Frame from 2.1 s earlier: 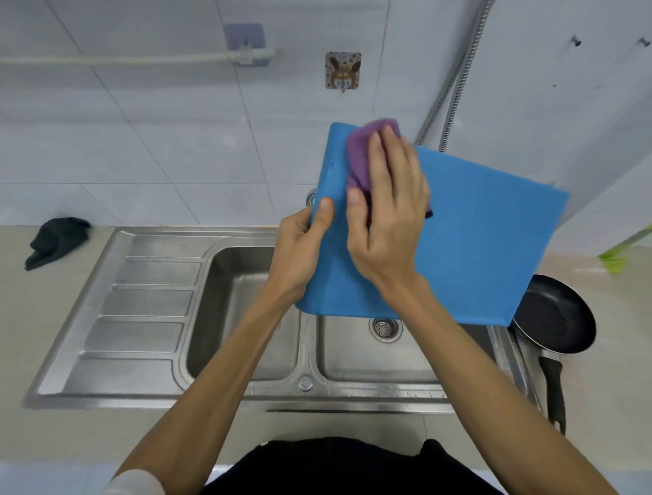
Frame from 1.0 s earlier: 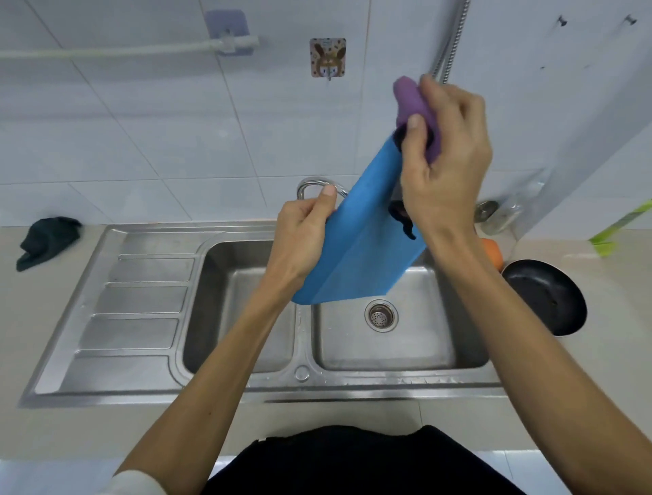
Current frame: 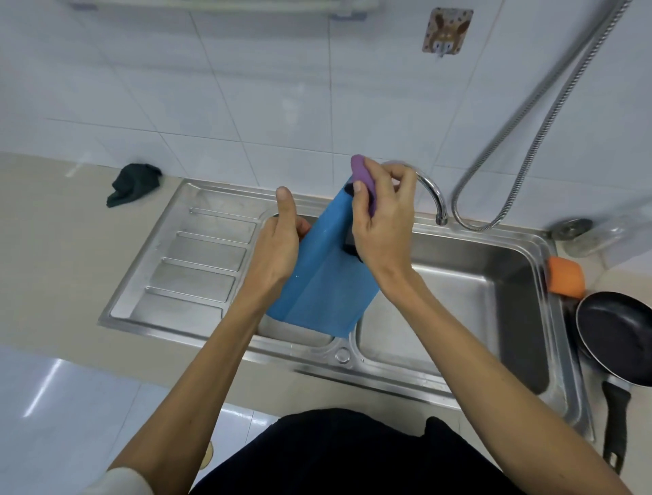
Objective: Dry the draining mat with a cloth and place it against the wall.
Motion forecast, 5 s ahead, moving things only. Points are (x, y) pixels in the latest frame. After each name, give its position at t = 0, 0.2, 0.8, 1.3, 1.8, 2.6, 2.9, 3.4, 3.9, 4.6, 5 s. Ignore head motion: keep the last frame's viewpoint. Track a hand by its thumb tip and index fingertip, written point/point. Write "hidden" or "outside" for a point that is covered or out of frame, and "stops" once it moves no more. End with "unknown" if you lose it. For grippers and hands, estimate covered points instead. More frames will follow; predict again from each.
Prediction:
blue plastic draining mat: (326, 270) (326, 254) (339, 250) (329, 274) (309, 265) (358, 261) (371, 265) (378, 309) (379, 311) (407, 299) (400, 250)
purple cloth: (362, 184) (326, 226) (286, 303) (302, 258) (375, 285) (448, 278) (453, 313) (498, 336) (453, 301) (356, 201) (301, 271)
left hand: (283, 184)/(304, 246) (274, 171)/(310, 227) (322, 204)/(311, 224) (296, 265)/(298, 260) (262, 236)/(267, 238) (301, 230)/(309, 222) (301, 237)/(309, 233) (300, 275)/(302, 284) (300, 265)/(312, 283) (323, 255)/(338, 272) (300, 221)/(322, 237)
right hand: (362, 182)/(366, 162) (327, 225)/(328, 202) (292, 306)/(285, 285) (301, 273)/(316, 249) (368, 296)/(384, 282) (438, 282)/(451, 275) (465, 295)/(464, 283) (503, 332)/(494, 336) (442, 298)/(446, 296) (360, 224)/(368, 187) (314, 294)/(307, 258)

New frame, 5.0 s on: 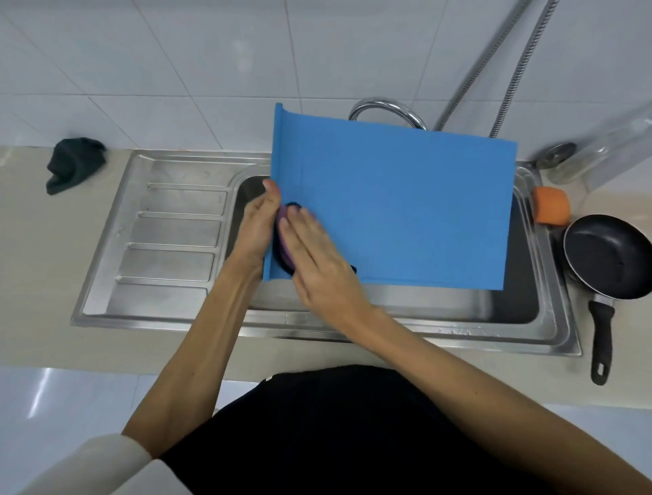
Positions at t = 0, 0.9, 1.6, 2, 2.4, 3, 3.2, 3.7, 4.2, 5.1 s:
blue plastic draining mat: (392, 199) (407, 239) (475, 270) (520, 250) outside outside outside outside outside outside
purple cloth: (285, 237) (499, 327) (520, 356) (524, 347) stops
left hand: (276, 180)/(303, 196) (319, 210)/(338, 224) (418, 253)/(416, 257) (428, 231)/(453, 234) outside outside outside outside outside outside
right hand: (304, 260)/(290, 222) (521, 350)/(524, 315) (557, 334)/(550, 320) outside outside outside outside outside outside outside

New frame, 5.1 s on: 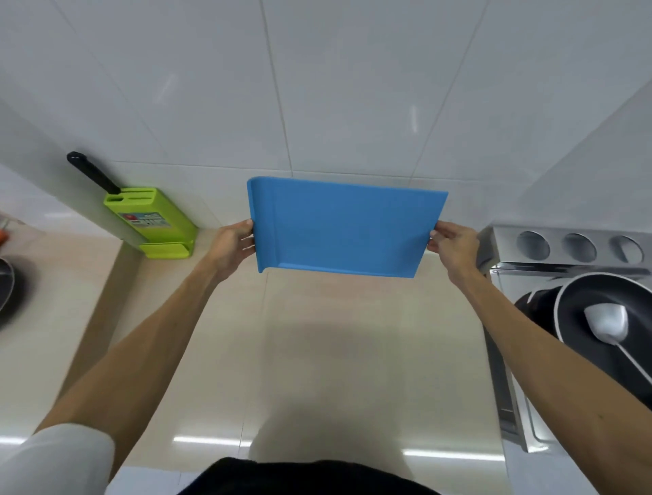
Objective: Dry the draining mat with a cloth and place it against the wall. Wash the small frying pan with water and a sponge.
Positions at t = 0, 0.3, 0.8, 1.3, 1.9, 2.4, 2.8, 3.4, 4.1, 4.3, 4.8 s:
left hand: (253, 225)/(266, 224) (257, 231)/(258, 231) (261, 224)/(260, 226) (265, 218)/(262, 220) (270, 232)/(272, 229) (259, 273)/(245, 250) (124, 309)/(106, 273) outside outside outside outside
right hand: (436, 235)/(431, 222) (422, 236)/(415, 222) (414, 230)/(412, 223) (414, 227)/(413, 221) (411, 235)/(421, 233) (371, 257)/(384, 244) (258, 268)/(281, 242) outside/(13, 309) outside outside outside

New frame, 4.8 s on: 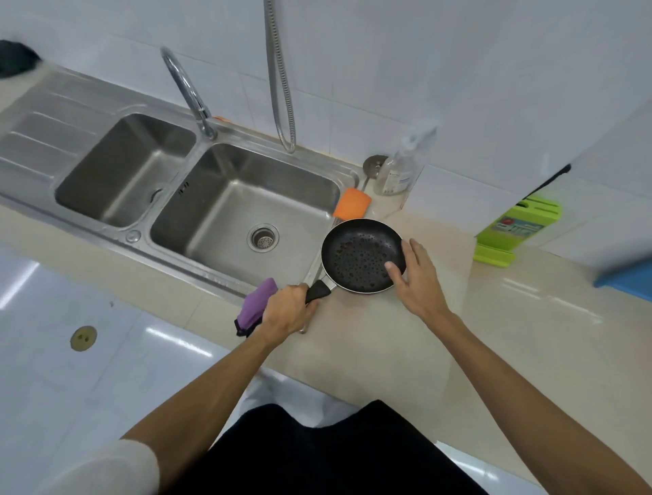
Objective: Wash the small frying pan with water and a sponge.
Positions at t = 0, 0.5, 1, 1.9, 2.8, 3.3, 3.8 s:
small black frying pan: (363, 256) (283, 231) (245, 224) (254, 197) (274, 211) (273, 183) (275, 177)
orange sponge: (351, 204) (351, 204) (351, 204) (351, 204) (351, 204) (351, 202) (340, 182)
left hand: (319, 297)/(303, 296) (206, 246)/(193, 243) (161, 227)/(151, 225) (173, 192)/(168, 192) (194, 199)/(193, 198) (204, 185)/(190, 179) (202, 173)/(196, 173)
right hand: (390, 262)/(406, 242) (267, 205)/(292, 189) (187, 186)/(211, 170) (172, 123)/(196, 107) (163, 142)/(183, 133) (332, 189)/(357, 189) (316, 174)/(338, 176)

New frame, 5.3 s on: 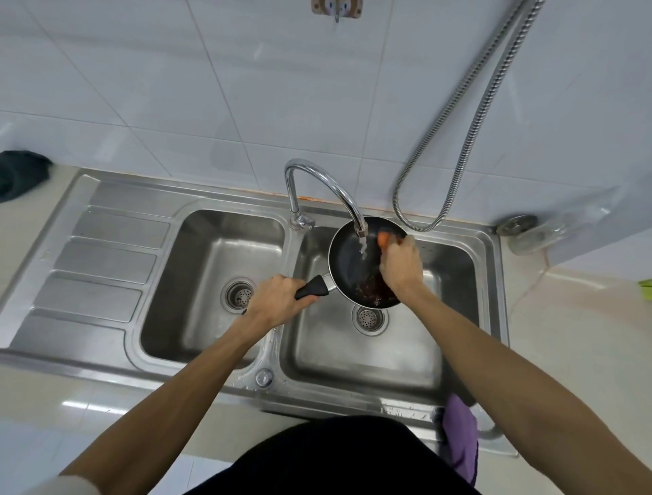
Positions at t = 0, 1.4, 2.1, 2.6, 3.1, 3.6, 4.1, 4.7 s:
small black frying pan: (369, 262) (365, 256) (358, 248) (368, 254) (363, 272) (375, 276) (365, 278) (363, 274)
orange sponge: (384, 241) (394, 268) (394, 247) (337, 250) (329, 252) (321, 254) (365, 267) (355, 274)
left hand: (316, 294)/(303, 289) (324, 284)/(321, 308) (323, 284)/(313, 298) (325, 287)/(310, 291) (313, 294)/(301, 288) (319, 300)/(311, 297) (314, 305)/(310, 288) (313, 309)/(301, 316)
right hand: (388, 253)/(392, 247) (384, 243)/(382, 243) (390, 255)/(396, 228) (338, 275)/(328, 251) (366, 221)/(361, 222) (324, 269)/(317, 249) (356, 283)/(367, 251) (369, 278)/(356, 258)

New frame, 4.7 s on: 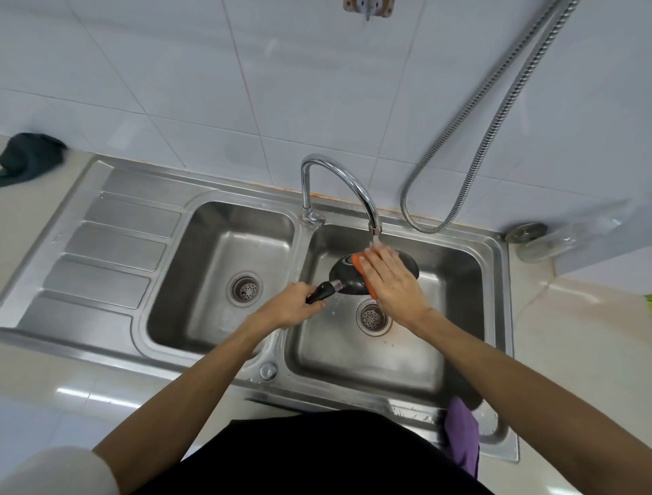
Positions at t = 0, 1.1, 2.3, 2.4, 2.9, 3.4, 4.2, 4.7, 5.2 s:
small black frying pan: (373, 272) (377, 262) (391, 264) (385, 259) (379, 269) (356, 270) (363, 266) stops
orange sponge: (364, 272) (375, 260) (387, 240) (362, 250) (360, 243) hidden hidden hidden hidden
left hand: (321, 305)/(310, 310) (329, 290)/(313, 312) (341, 303)/(326, 322) (336, 297)/(322, 318) (330, 308)/(312, 327) (315, 317)/(295, 326) (335, 257)/(322, 216) (329, 264)/(310, 224) (341, 248)/(322, 204)
right hand: (378, 276)/(367, 256) (361, 273)/(379, 244) (364, 264)/(372, 236) (345, 274)/(348, 249) (339, 264)/(352, 244) (392, 310)/(376, 306) (394, 314)/(382, 306) (394, 318)/(381, 309) (393, 317)/(378, 309)

